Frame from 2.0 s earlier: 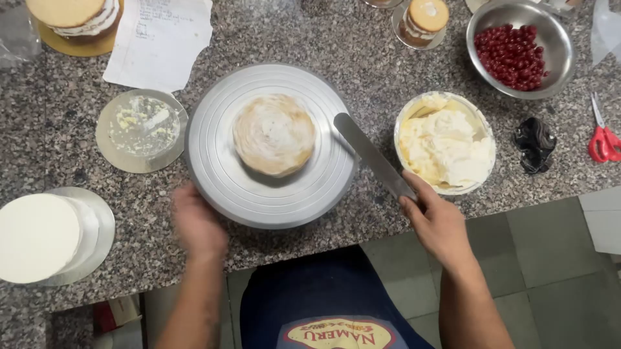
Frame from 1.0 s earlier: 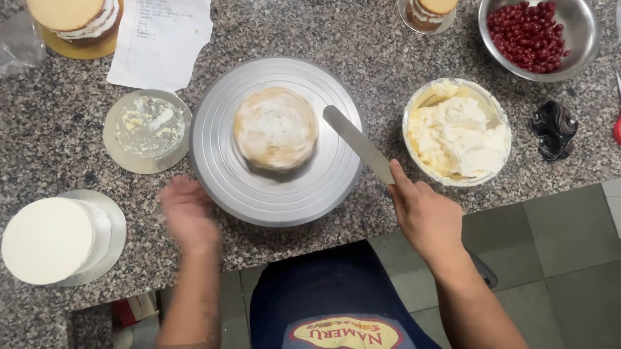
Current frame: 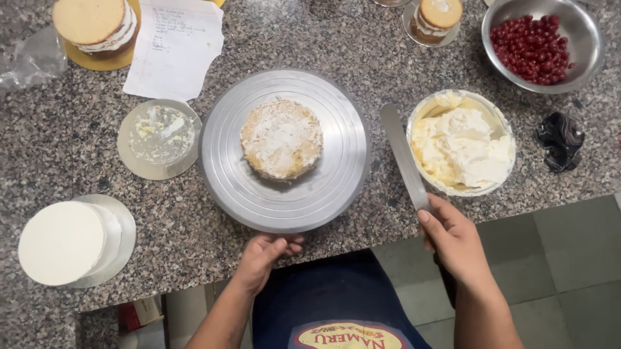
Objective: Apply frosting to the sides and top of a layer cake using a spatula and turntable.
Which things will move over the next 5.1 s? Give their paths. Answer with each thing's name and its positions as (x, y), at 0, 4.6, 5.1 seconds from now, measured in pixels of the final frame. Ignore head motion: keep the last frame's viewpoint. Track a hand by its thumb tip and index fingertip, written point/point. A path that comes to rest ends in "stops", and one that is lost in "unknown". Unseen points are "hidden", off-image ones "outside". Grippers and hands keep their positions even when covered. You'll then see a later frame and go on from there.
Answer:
long metal icing spatula with black handle: (421, 201) hidden (532, 159)
round metal cake turntable: (284, 150) (431, 94) (431, 94)
crumb-coated layer cake: (281, 140) (455, 73) (455, 73)

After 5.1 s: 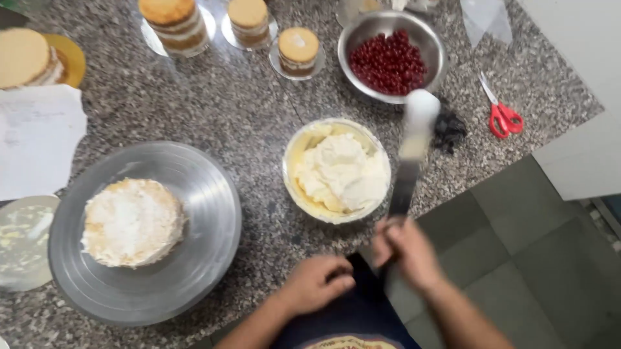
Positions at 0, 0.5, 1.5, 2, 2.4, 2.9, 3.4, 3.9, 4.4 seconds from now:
long metal icing spatula with black handle: (403, 192) (413, 225) (418, 228) (452, 196) (437, 196) (451, 186) (412, 236) (448, 208) (427, 215)
plastic tub of cream frosting: (337, 170) (349, 157) (360, 167) (363, 168) (363, 168) (363, 168) (370, 170) (361, 173) (360, 177)
left hand: (347, 277)/(341, 266) (351, 205)/(319, 163) (347, 213)/(304, 170) (352, 233)/(312, 184) (311, 200)/(292, 171) (338, 234)/(320, 199) (356, 210)/(318, 166) (354, 236)/(312, 184) (357, 231)/(323, 180)
right hand: (392, 227)/(382, 228) (406, 220)/(383, 194) (401, 218)/(394, 211) (425, 209)/(413, 196) (425, 199)/(422, 189) (444, 192)/(441, 183) (418, 219)/(404, 206) (418, 211)/(405, 199) (401, 224)/(390, 210)

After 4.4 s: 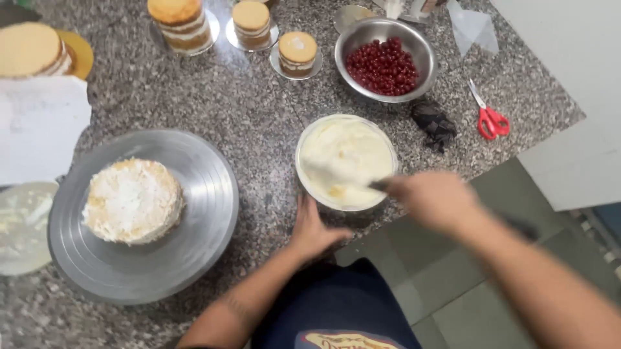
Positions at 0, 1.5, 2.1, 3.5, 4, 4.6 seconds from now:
long metal icing spatula with black handle: (412, 194) (421, 175) (422, 182) (378, 169) (425, 209) (473, 216)
plastic tub of cream frosting: (346, 163) (338, 149) (336, 157) (337, 143) (340, 138) (341, 147)
left hand: (348, 218)/(312, 171) (338, 213)/(291, 164) (334, 212)/(293, 162) (286, 146)/(290, 149) (292, 154)/(296, 158) (322, 202)/(325, 197)
right hand: (388, 204)/(378, 192) (402, 187)/(380, 177) (392, 191)/(384, 180) (400, 198)/(390, 174) (429, 218)/(416, 197) (489, 242)/(468, 214)

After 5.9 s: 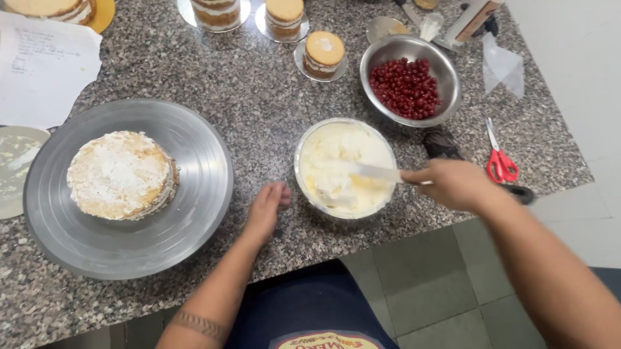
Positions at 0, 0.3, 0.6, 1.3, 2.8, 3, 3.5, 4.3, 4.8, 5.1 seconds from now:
long metal icing spatula with black handle: (422, 178) (469, 186) (479, 172) (443, 192) (442, 189) (501, 185) (414, 247) (497, 193) (427, 256) (444, 196)
plastic tub of cream frosting: (345, 169) (348, 169) (353, 169) (370, 184) (360, 162) (367, 176) stops
left hand: (281, 189)/(286, 188) (312, 174)/(306, 171) (327, 174)/(326, 167) (316, 204)/(326, 207) (316, 179)/(316, 179) (329, 176)/(327, 176) (329, 207)/(330, 207) (324, 179)/(321, 177) (327, 209)/(326, 206) (347, 221)/(350, 217)
right hand: (423, 191)/(407, 176) (475, 201)/(459, 176) (477, 189)/(457, 170) (455, 226)/(439, 195) (454, 201)/(422, 182) (504, 192)/(458, 173) (410, 255)/(392, 241) (508, 200)/(462, 179) (422, 254)/(405, 243) (458, 222)/(442, 199)

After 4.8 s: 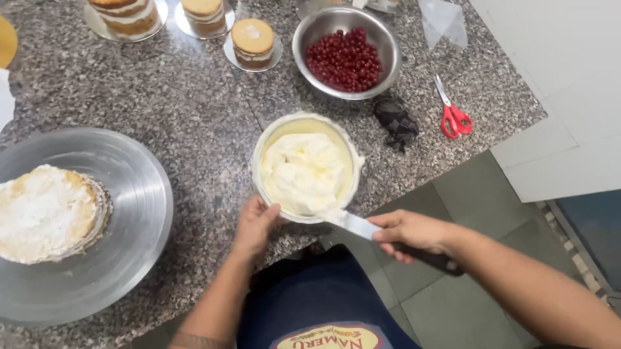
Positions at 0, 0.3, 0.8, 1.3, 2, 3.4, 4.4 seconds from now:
long metal icing spatula with black handle: (383, 236) (385, 173) (395, 197) (383, 197) (411, 187) (393, 173) (394, 187)
plastic tub of cream frosting: (306, 168) (311, 165) (310, 165) (310, 165) (310, 165) (318, 155) (330, 158)
left hand: (278, 206)/(278, 204) (302, 214)/(305, 210) (256, 218)/(255, 206) (258, 221)/(256, 209) (256, 221)/(254, 210) (317, 216)/(271, 172) (318, 217)/(280, 170)
right hand: (377, 235)/(362, 225) (400, 198)/(383, 177) (417, 216)/(403, 198) (400, 217)/(393, 195) (425, 206)/(416, 187) (392, 191)/(380, 176) (389, 195)/(386, 182)

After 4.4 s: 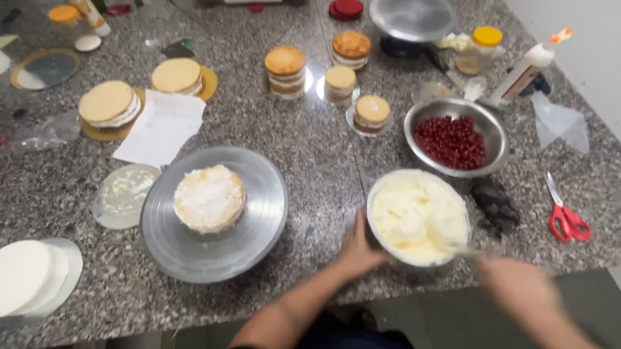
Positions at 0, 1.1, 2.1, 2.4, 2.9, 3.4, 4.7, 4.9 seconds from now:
long metal icing spatula with black handle: (485, 261) (491, 251) (450, 273) (439, 272) (463, 264) (434, 238) (577, 287) (581, 245)
plastic tub of cream frosting: (418, 217) (407, 216) (409, 196) (406, 199) (403, 199) (401, 197) (389, 208) (389, 208)
left hand: (398, 269)/(369, 217) (395, 271)/(367, 212) (394, 247)/(366, 211) (392, 240)/(372, 201) (362, 199)/(361, 205) (357, 198)/(357, 204) (332, 250)/(348, 257) (324, 255)/(341, 261)
right hand: (478, 267)/(475, 254) (469, 267)/(449, 249) (454, 264)/(450, 254) (447, 260)/(446, 253) (476, 274)/(467, 272) (454, 276)/(447, 249) (610, 306)/(573, 280) (587, 253)/(548, 238)

